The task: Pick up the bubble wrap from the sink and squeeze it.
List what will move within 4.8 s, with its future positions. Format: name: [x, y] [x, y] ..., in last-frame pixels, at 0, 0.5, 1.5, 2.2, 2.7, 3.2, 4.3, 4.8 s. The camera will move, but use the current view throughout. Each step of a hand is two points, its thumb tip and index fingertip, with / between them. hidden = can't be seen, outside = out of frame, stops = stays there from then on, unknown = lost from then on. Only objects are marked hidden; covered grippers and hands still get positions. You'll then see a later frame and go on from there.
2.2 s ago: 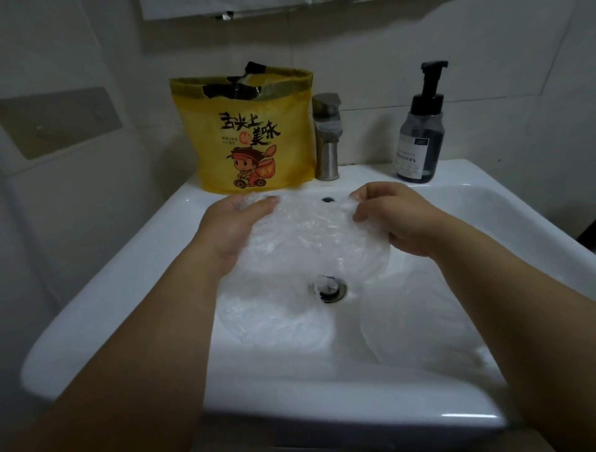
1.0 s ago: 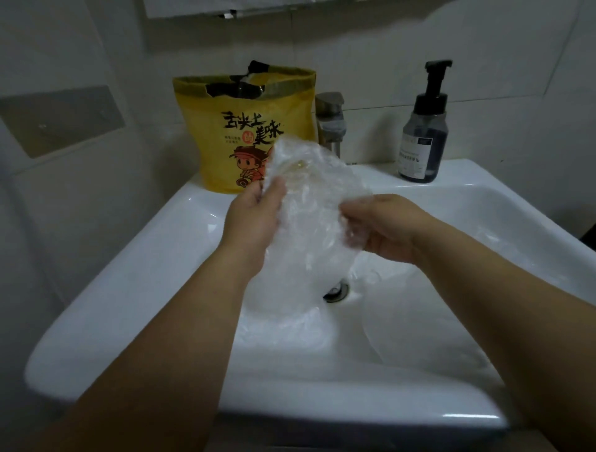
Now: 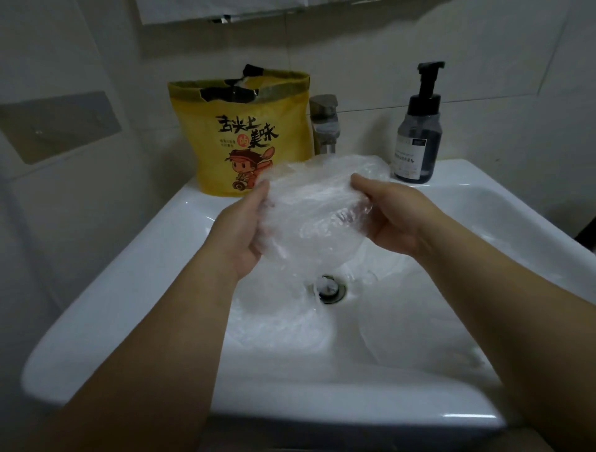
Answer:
clear plastic bubble wrap: [315, 212] [313, 213] [306, 199] [293, 194] [292, 195] [273, 164] [286, 215] [307, 214]
left hand: [273, 179]/[286, 188] [259, 187]/[254, 178] [260, 198]/[264, 188] [267, 194]/[266, 184] [286, 215]/[285, 203] [332, 188]/[345, 208] [274, 204]/[277, 204] [290, 238]/[312, 209]
right hand: [343, 180]/[339, 186] [367, 172]/[369, 176] [358, 179]/[356, 187] [343, 198]/[346, 206] [337, 235]/[334, 231] [308, 219]/[310, 227] [307, 238]/[279, 202] [302, 215]/[313, 237]

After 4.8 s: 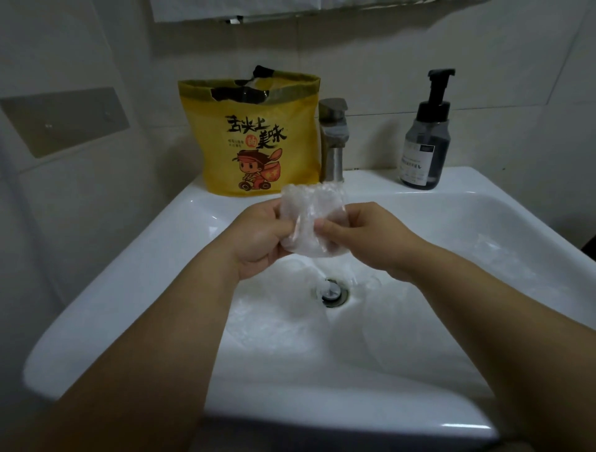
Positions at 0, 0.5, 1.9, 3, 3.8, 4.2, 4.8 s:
left hand: [296, 240]/[319, 212] [317, 226]/[330, 212] [305, 229]/[315, 218] [290, 216]/[306, 219] [309, 231]/[316, 207] [301, 213]/[303, 196] [295, 200]/[293, 203]
right hand: [310, 217]/[320, 239] [313, 223]/[337, 197] [333, 221]/[326, 211] [341, 188]/[323, 210] [339, 233]/[335, 196] [338, 203]/[334, 197] [340, 209]/[338, 217]

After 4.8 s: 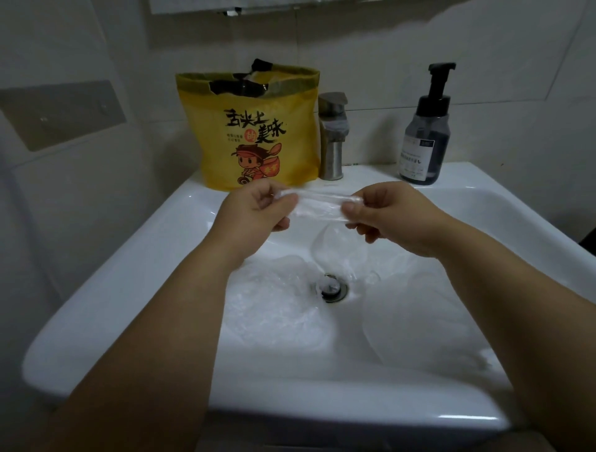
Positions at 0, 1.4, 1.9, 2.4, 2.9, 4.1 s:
clear plastic bubble wrap: [319, 205] [324, 214] [328, 198] [328, 202] [312, 192] [309, 207]
left hand: [296, 195]/[293, 198] [300, 207]/[304, 217] [293, 201]/[307, 190] [302, 205]/[306, 198] [295, 187]/[291, 179] [285, 183]/[289, 205]
right hand: [340, 203]/[338, 212] [348, 208]/[351, 217] [355, 199]/[349, 189] [352, 195]/[348, 199] [339, 208]/[331, 208] [330, 219]/[326, 223]

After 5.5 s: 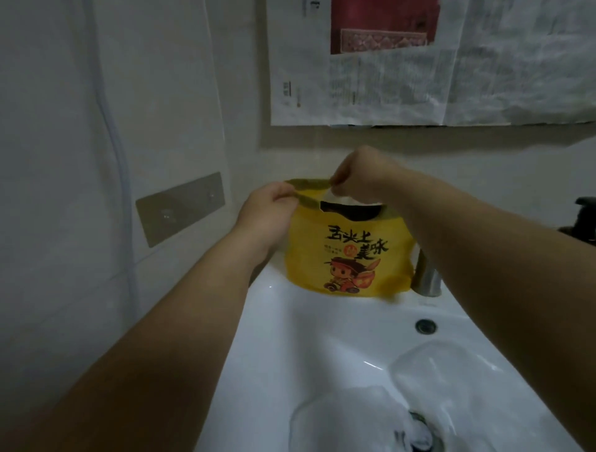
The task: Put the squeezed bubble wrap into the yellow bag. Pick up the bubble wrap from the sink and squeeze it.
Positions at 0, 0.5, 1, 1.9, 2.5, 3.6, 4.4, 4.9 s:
clear plastic bubble wrap: [346, 421] [346, 421] [346, 428] [366, 363] [362, 354] [368, 428] [375, 377] [385, 371]
left hand: [294, 198]/[299, 186] [296, 209]/[302, 202] [354, 431]/[369, 430] [376, 365]/[393, 341] [349, 333]/[366, 323] [396, 377]/[382, 323] [342, 312]/[350, 312] [344, 325]/[354, 319]
right hand: [331, 186]/[331, 182] [352, 158]/[342, 158] [406, 390]/[406, 396] [385, 351]/[353, 352] [387, 377]/[393, 351] [375, 419]/[369, 345] [389, 382]/[405, 332] [427, 336]/[408, 338]

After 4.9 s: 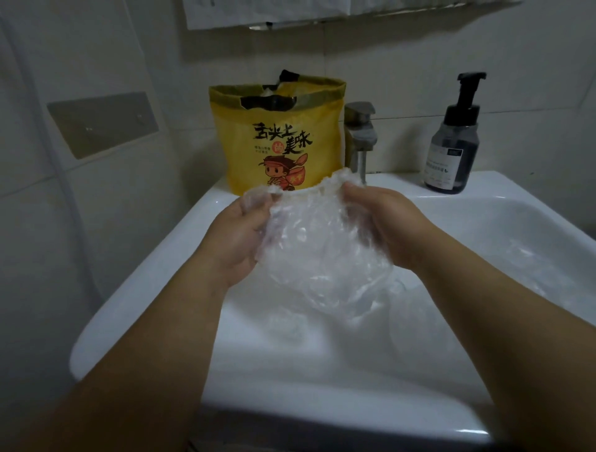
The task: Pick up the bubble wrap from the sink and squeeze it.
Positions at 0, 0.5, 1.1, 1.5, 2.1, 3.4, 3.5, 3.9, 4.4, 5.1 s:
clear plastic bubble wrap: [321, 247] [317, 266] [336, 273] [300, 270] [323, 241] [310, 238] [302, 236] [296, 214] [306, 224] [310, 214]
left hand: [275, 198]/[285, 196] [302, 229]/[297, 208] [302, 275]/[296, 268] [289, 225]/[271, 243] [275, 220]/[290, 202] [289, 192]/[300, 207] [268, 180]/[286, 188] [248, 182]/[263, 193] [250, 190]/[267, 194] [263, 202]/[273, 203]
right hand: [335, 184]/[327, 199] [320, 227]/[321, 184] [349, 197]/[349, 194] [338, 237]/[331, 240] [377, 189]/[368, 174] [325, 201]/[317, 216] [324, 213]/[313, 225] [357, 180]/[353, 194] [351, 209]/[347, 190] [365, 188]/[358, 195]

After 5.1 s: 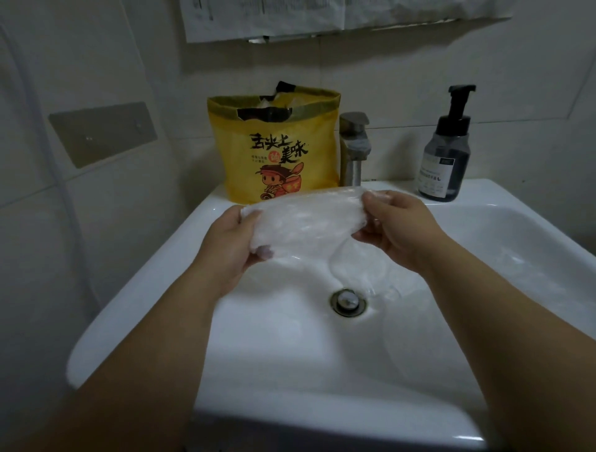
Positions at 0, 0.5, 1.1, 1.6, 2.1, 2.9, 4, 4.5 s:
clear plastic bubble wrap: [305, 222] [306, 219] [276, 213] [287, 216] [278, 216] [292, 239] [317, 256] [326, 243]
left hand: [260, 211]/[269, 211] [287, 232]/[287, 227] [270, 194]/[306, 209] [277, 201]/[279, 201] [310, 215]/[318, 219] [291, 262]/[308, 248] [301, 222]/[311, 228] [306, 250]/[318, 235]
right hand: [359, 197]/[352, 204] [365, 210]/[361, 220] [336, 244]/[335, 245] [337, 266]/[340, 270] [317, 268]/[317, 273] [292, 263]/[290, 263] [318, 226]/[330, 225] [339, 244]/[331, 234]

